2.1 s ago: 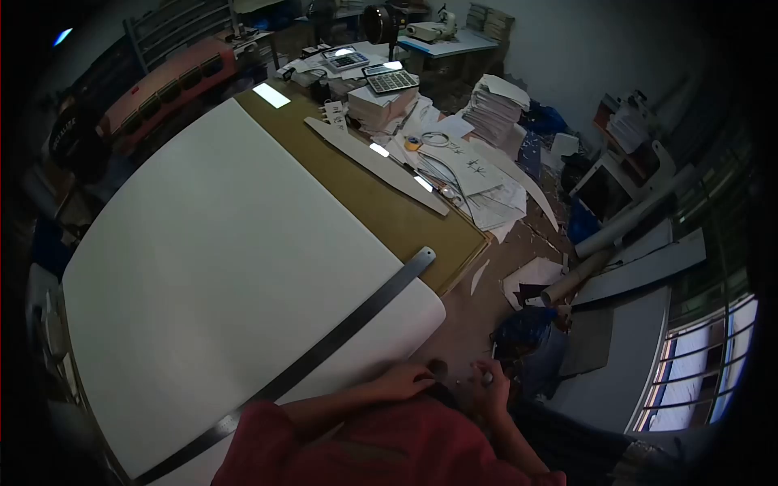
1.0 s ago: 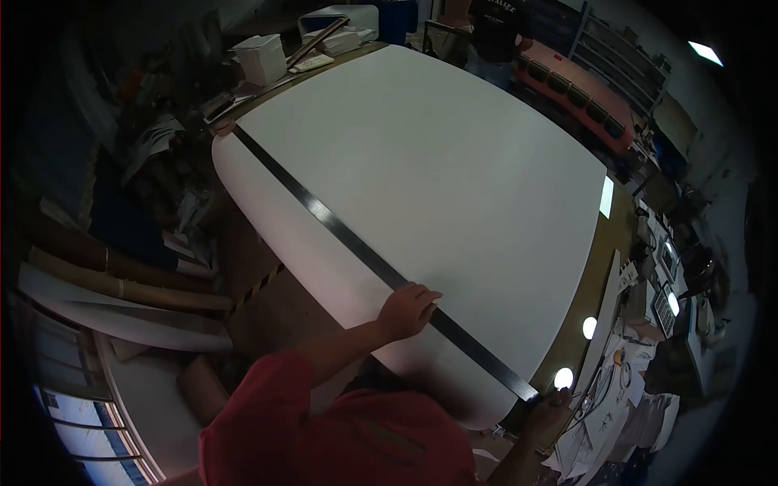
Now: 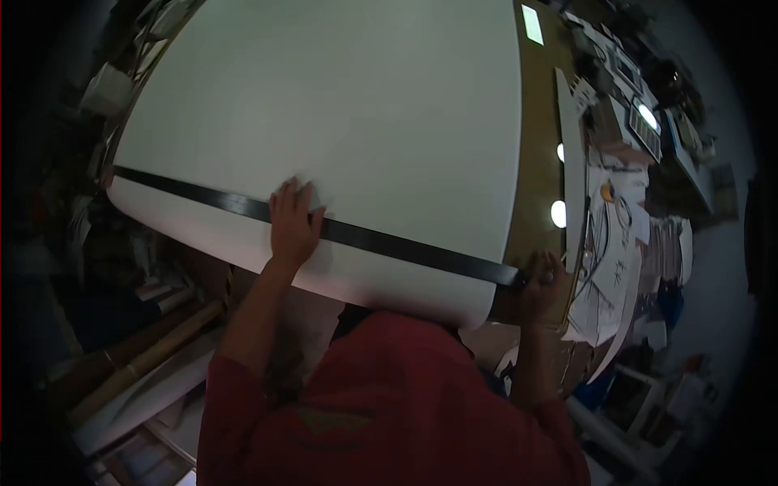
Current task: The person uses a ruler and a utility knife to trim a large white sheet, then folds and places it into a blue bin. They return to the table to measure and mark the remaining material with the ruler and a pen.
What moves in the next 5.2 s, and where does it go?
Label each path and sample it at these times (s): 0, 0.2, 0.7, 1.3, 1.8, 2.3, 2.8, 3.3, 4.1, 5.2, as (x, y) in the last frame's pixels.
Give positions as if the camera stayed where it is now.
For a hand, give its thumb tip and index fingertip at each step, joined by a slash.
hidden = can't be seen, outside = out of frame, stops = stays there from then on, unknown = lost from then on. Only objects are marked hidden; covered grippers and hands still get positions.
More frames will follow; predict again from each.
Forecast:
long steel ruler: (319, 227) (325, 234) (313, 244) (299, 270) (286, 248) (279, 215) (279, 204) (299, 209) (304, 208) (273, 202)
slim utility knife: (547, 270) (548, 274) (522, 261) (522, 264) (521, 277) (520, 271) (484, 264) (484, 265) (490, 267) (511, 270)
left hand: (320, 209)/(308, 185) (357, 244)/(349, 216) (417, 266)/(419, 246) (417, 265)/(416, 248) (416, 267)/(418, 248) (419, 278)/(417, 250) (421, 274)/(416, 249) (421, 277)/(419, 251) (416, 267)/(415, 248) (469, 266)/(409, 244)
right hand: (542, 263)/(547, 254) (536, 266)/(542, 257) (500, 286)/(508, 270) (497, 289)/(505, 271) (501, 290)/(506, 277) (501, 282)/(507, 267) (474, 292)/(468, 280) (472, 292)/(467, 280) (480, 298)/(476, 285) (501, 305)/(502, 291)

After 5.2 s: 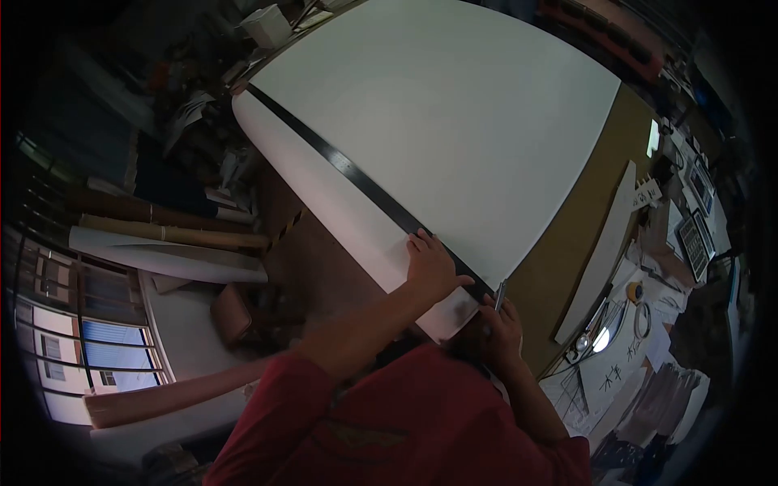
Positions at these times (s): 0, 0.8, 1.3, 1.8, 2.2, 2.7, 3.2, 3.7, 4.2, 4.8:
long steel ruler: (356, 177) (349, 174) (349, 175) (349, 173) (352, 174) (355, 176) (381, 192) (373, 183) (398, 202) (387, 196)
slim utility knife: (500, 298) (536, 290) (538, 292) (539, 289) (539, 289) (540, 289) (540, 299) (540, 308) (537, 306) (520, 301)
left hand: (467, 277)/(429, 233) (469, 279)/(431, 234) (471, 281)/(435, 236) (469, 281)/(431, 236) (469, 281)/(433, 236) (469, 281)/(434, 236) (469, 280)/(427, 238) (477, 292)/(428, 238) stops
right hand: (476, 327)/(482, 310) (524, 300)/(524, 292) (527, 298)/(528, 288) (526, 298)/(527, 288) (526, 298)/(527, 288) (526, 305)/(526, 290) (525, 310)/(527, 300) (537, 311)/(536, 301) (530, 309)/(530, 297) (511, 303)/(510, 293)

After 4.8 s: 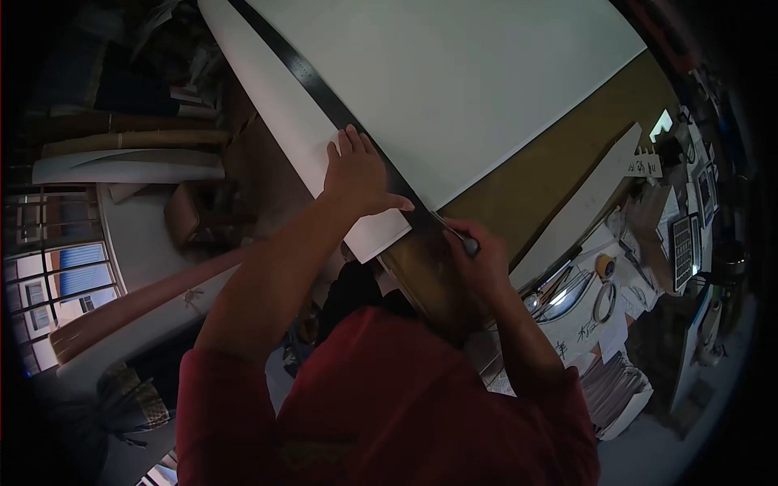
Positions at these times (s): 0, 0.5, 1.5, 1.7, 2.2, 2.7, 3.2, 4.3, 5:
long steel ruler: (311, 83) (306, 80) (289, 59) (289, 62) (279, 53) (283, 56) (286, 52) (265, 26) (253, 20)
slim utility knife: (458, 236) (452, 230) (426, 195) (386, 140) (366, 116) (318, 62) (322, 66) (269, 16) (263, 9)
left hand: (406, 207)/(358, 134) (405, 206)/(358, 135) (386, 178)/(339, 117) (380, 177)/(341, 125) (345, 122)/(301, 77) (337, 112)/(309, 83) (307, 81)/(279, 53) (273, 49)/(262, 27) (247, 16)/(233, 9)
right hand: (446, 236)/(448, 222) (441, 227)/(442, 219) (414, 191)/(418, 183) (375, 138)/(378, 132) (358, 118)/(363, 112) (313, 64)/(316, 59) (312, 65)/(316, 60) (264, 16)/(267, 13) (260, 11)/(261, 10)

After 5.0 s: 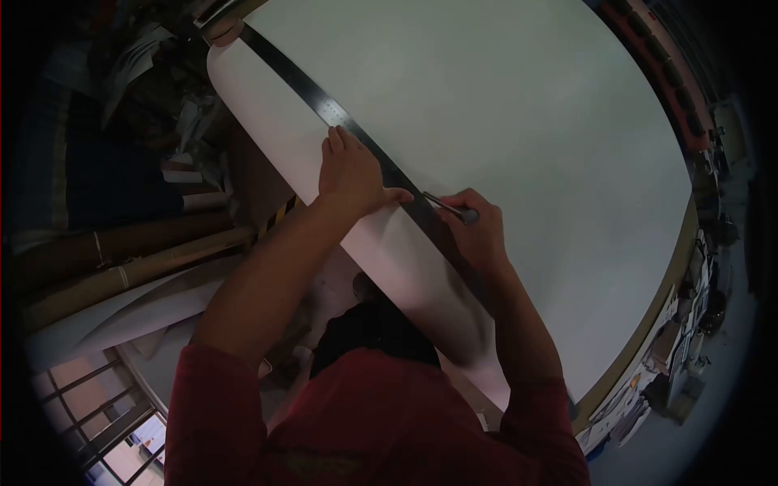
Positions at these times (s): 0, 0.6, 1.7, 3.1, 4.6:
long steel ruler: (419, 213) (382, 173) (314, 99) (279, 73) (359, 140)
slim utility knife: (452, 209) (374, 121) (313, 64) (253, 3) (490, 244)
left hand: (403, 197)/(347, 149) (363, 166)/(336, 141) (294, 76)/(257, 48) (283, 66)/(266, 44) (296, 82)/(264, 50)
right hand: (445, 212)/(444, 205) (368, 124)/(370, 117) (306, 66)/(311, 61) (247, 6)/(248, 2) (465, 242)/(484, 231)

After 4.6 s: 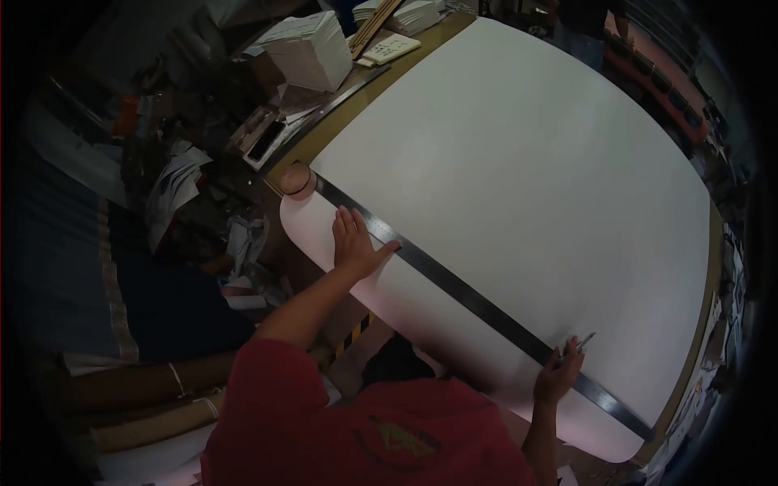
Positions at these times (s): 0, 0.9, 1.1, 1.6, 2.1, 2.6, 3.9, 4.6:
long steel ruler: (472, 299) (465, 320) (485, 333) (510, 345) (545, 352) (556, 362) (519, 326) (529, 284)
slim utility knife: (576, 349) (583, 347) (584, 347) (583, 346) (583, 345) (664, 424) hidden hidden
round copper-colored weight: (298, 181) (402, 161) (514, 177) (564, 202) stops
long white sheet strip: (432, 318) (432, 318) (432, 318) (432, 318) (432, 318) (432, 318) (432, 318) (501, 374)
left hand: (396, 246)/(352, 211) (411, 178)/(405, 139) (516, 198)/(519, 159) (560, 223)/(578, 184) (528, 341)/(542, 320) (535, 338)/(541, 317) (540, 345)/(550, 319) (544, 348)/(554, 316)
right hand: (557, 352)/(570, 341) (557, 353)/(571, 344) (556, 352)/(572, 343) (555, 353)/(572, 345) (554, 357)/(571, 347) (652, 425)/(661, 421) (592, 408)/(611, 399) (611, 371)/(630, 357)

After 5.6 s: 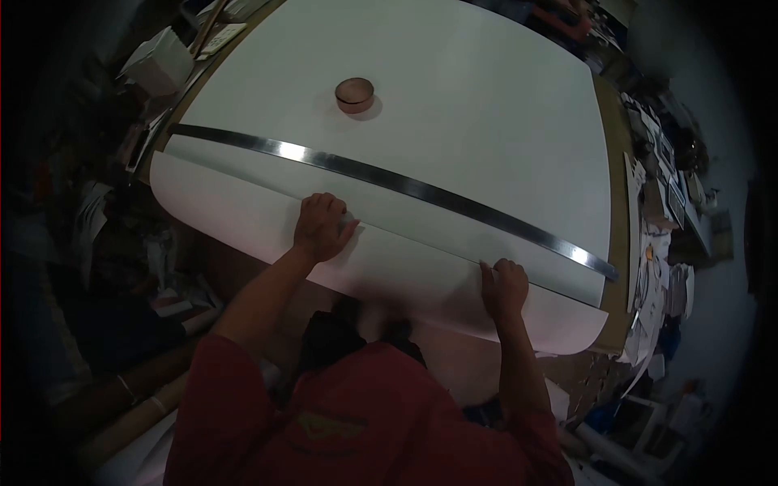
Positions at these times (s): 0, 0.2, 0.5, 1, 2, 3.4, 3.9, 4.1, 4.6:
long white sheet strip: (395, 270) (392, 271) (380, 262) (375, 260) (290, 307) (189, 248) (178, 217) (176, 205) (162, 168)
left hand: (355, 226)/(345, 213) (352, 219)/(342, 214) (280, 192)/(268, 194) (238, 180)/(228, 190) (145, 300)/(142, 312) (83, 201)/(80, 210) (82, 164)/(79, 171) (83, 150)/(81, 155) (99, 99)/(97, 104)
right hand: (481, 265)/(495, 274) (488, 256)/(495, 270) (491, 256)/(494, 271) (491, 257)/(492, 269) (442, 358)/(455, 369) (158, 251)/(164, 257) (130, 236)/(132, 237) (127, 240)/(127, 240) (95, 197)/(92, 199)

